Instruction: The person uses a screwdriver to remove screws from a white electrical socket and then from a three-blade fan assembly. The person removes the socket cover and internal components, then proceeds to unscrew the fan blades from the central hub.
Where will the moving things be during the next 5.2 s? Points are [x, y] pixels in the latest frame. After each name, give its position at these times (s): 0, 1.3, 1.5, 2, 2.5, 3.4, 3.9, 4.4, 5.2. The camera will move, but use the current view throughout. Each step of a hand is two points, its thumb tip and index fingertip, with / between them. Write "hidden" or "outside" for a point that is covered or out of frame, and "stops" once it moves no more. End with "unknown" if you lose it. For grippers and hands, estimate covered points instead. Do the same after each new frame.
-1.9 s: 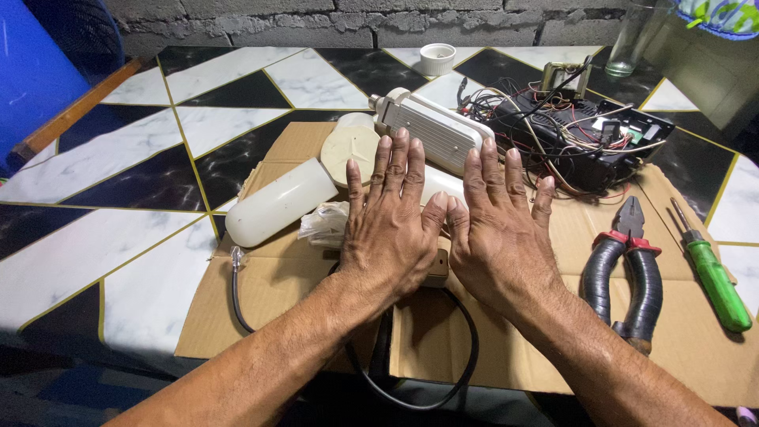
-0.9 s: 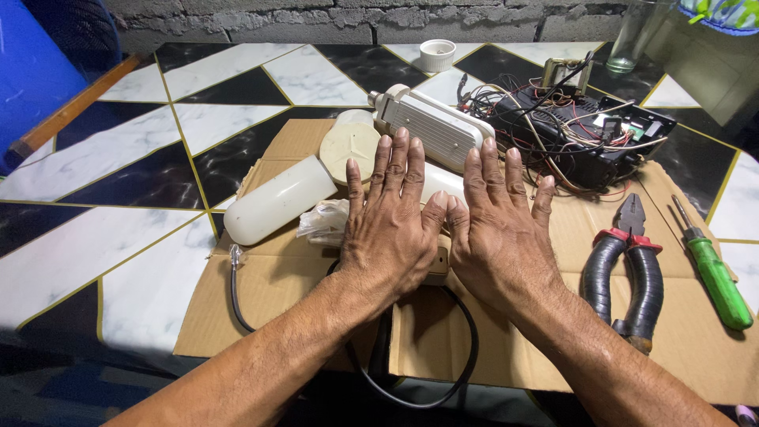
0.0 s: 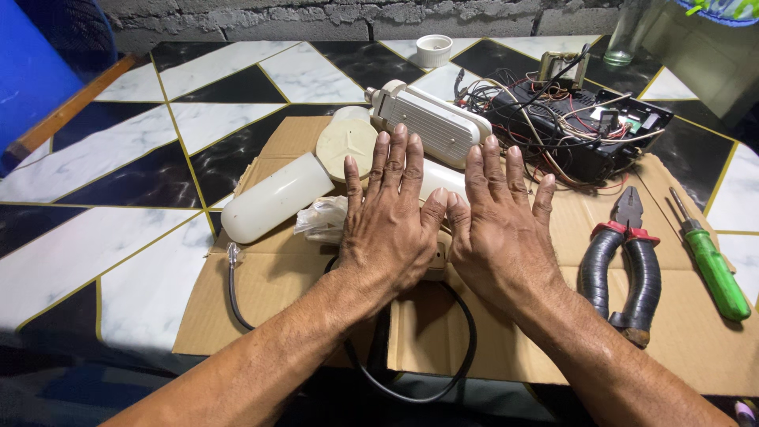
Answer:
green-handled screwdriver: [707, 260] [699, 220] [670, 181] [520, 178] [526, 173] [480, 144] [492, 141] [496, 142] [500, 139]
crumpled white plastic bundle with wire: [321, 219] [321, 219] [321, 219] [321, 219] [321, 219] [391, 222] [389, 216] [379, 207] [290, 106]
left hand: [440, 195]/[411, 139] [370, 200]/[352, 167] [367, 193]/[349, 161] [369, 184]/[356, 154] [374, 183]/[360, 154] [378, 195]/[362, 182] [400, 242]/[390, 194] [382, 233]/[376, 181] [302, 100]/[280, 101]
right hand: [456, 202]/[480, 149] [683, 233]/[703, 211] [670, 196]/[673, 176] [537, 200]/[519, 164] [531, 190]/[518, 153] [499, 150]/[484, 132] [512, 150]/[495, 132] [519, 148]/[504, 131] [524, 143]/[510, 125]

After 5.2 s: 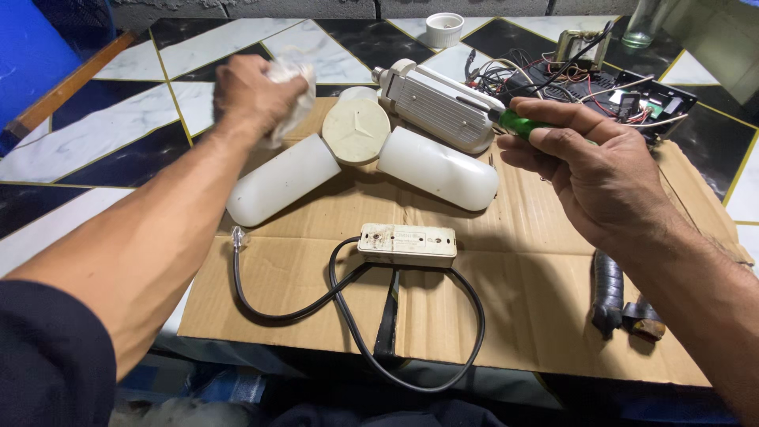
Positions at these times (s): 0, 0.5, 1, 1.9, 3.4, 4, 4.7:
green-handled screwdriver: [514, 122] [516, 127] [515, 124] [535, 124] [520, 120] [516, 124] [516, 132]
crumpled white plastic bundle with wire: [292, 89] [303, 108] [286, 129] stops
white socket strip with black cord: [407, 244] [407, 244] [407, 244] [412, 222] [434, 191] [432, 197] [434, 200]
left hand: [304, 83]/[281, 84] [319, 123]/[289, 104] [397, 113]/[385, 116] [383, 250]/[394, 209] [438, 216]/[428, 185] [433, 222]/[422, 184] [433, 224]/[428, 190]
right hand: [536, 128]/[522, 109] [534, 133]/[520, 116] [537, 130]/[524, 111] [549, 124]/[542, 107] [560, 81]/[571, 69] [551, 85]/[570, 77] [539, 87]/[571, 92]

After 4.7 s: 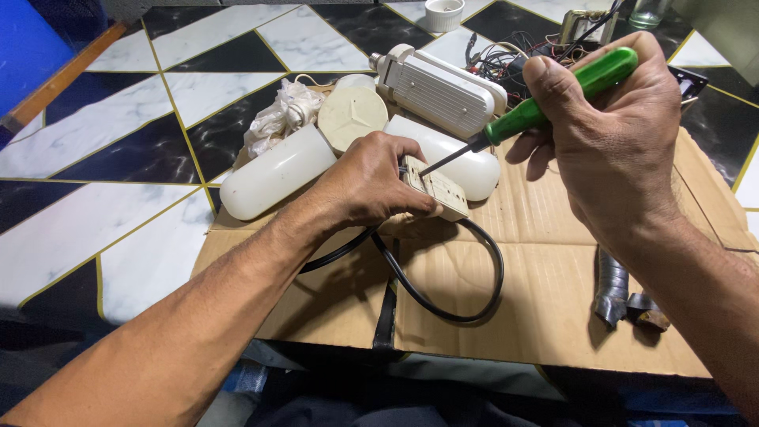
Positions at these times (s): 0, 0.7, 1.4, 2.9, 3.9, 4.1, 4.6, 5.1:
green-handled screwdriver: [519, 116] [523, 117] [506, 122] [481, 146] [496, 150] [469, 181] [466, 204] [463, 209]
white socket strip with black cord: [434, 189] [433, 189] [430, 189] [444, 202] [406, 164] [393, 155] [405, 177] [395, 161]
left hand: [433, 213]/[428, 178] [433, 214]/[428, 180] [427, 215]/[426, 178] [446, 225]/[435, 195] [412, 188]/[391, 157] [398, 179]/[378, 146] [384, 158]/[395, 170] [378, 141]/[406, 162]
right hand: [545, 68]/[578, 72] [542, 89]/[584, 47] [513, 94]/[557, 66] [599, 3]/[555, 94] [530, 140]/[492, 145] [498, 192]/[477, 186] [479, 205]/[473, 208] [477, 214]/[477, 232]

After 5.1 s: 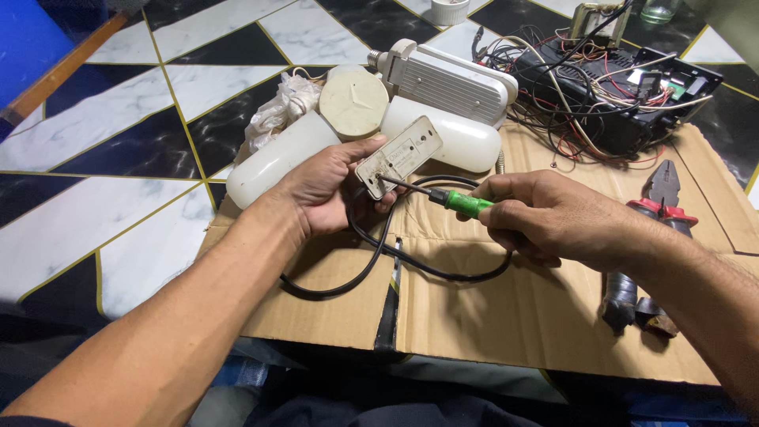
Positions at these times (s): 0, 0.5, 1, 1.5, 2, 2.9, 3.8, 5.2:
green-handled screwdriver: [467, 205] [459, 208] [466, 202] [465, 206] [460, 215] [452, 198] [448, 203] [447, 210]
white socket strip with black cord: [398, 157] [374, 159] [379, 156] [380, 159] stops
left hand: [381, 136]/[410, 157] [363, 140]/[394, 162] [372, 118]/[398, 144] [370, 123]/[398, 155] stops
right hand: [481, 210]/[481, 228] [480, 194]/[452, 228] [482, 183]/[440, 210] [472, 191]/[434, 216] [475, 196]/[451, 234] [465, 210]/[452, 208] [451, 209]/[437, 213] [446, 207]/[424, 211]

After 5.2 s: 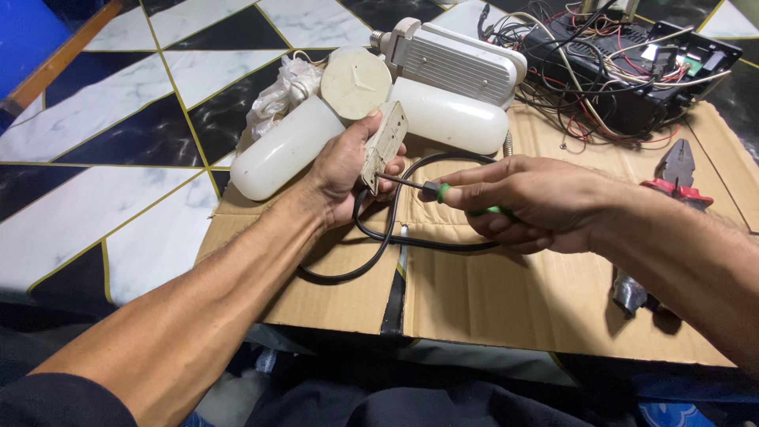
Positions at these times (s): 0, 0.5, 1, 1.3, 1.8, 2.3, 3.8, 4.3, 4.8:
right hand: [450, 191]/[427, 196] [430, 208]/[420, 183] [457, 211]/[448, 190] [460, 197]/[429, 194] [435, 203]/[420, 181] [443, 208]/[429, 183] [448, 186]/[432, 211] [457, 205]/[445, 169] [459, 180]/[441, 211]

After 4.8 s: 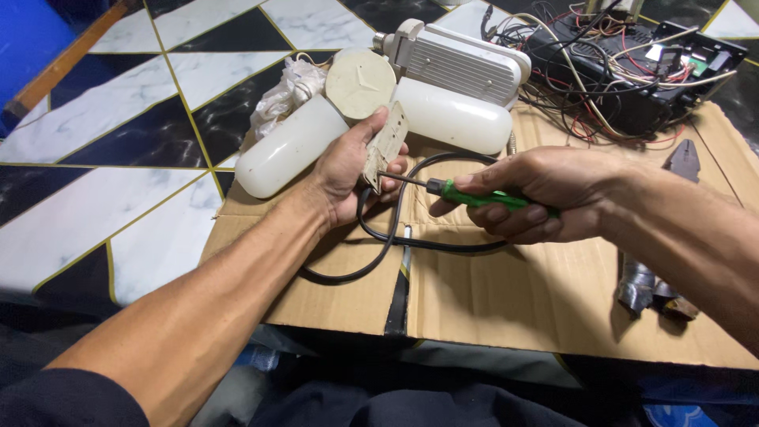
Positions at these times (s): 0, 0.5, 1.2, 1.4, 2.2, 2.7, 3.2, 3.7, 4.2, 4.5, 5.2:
right hand: [462, 179]/[444, 210] [457, 201]/[452, 180] [467, 181]/[460, 206] [455, 198]/[450, 181] [471, 178]/[439, 210] [453, 194]/[458, 195] [465, 193]/[471, 195] [456, 178]/[449, 219] [471, 187]/[464, 193] [471, 184]/[472, 198] [444, 202]/[436, 172]

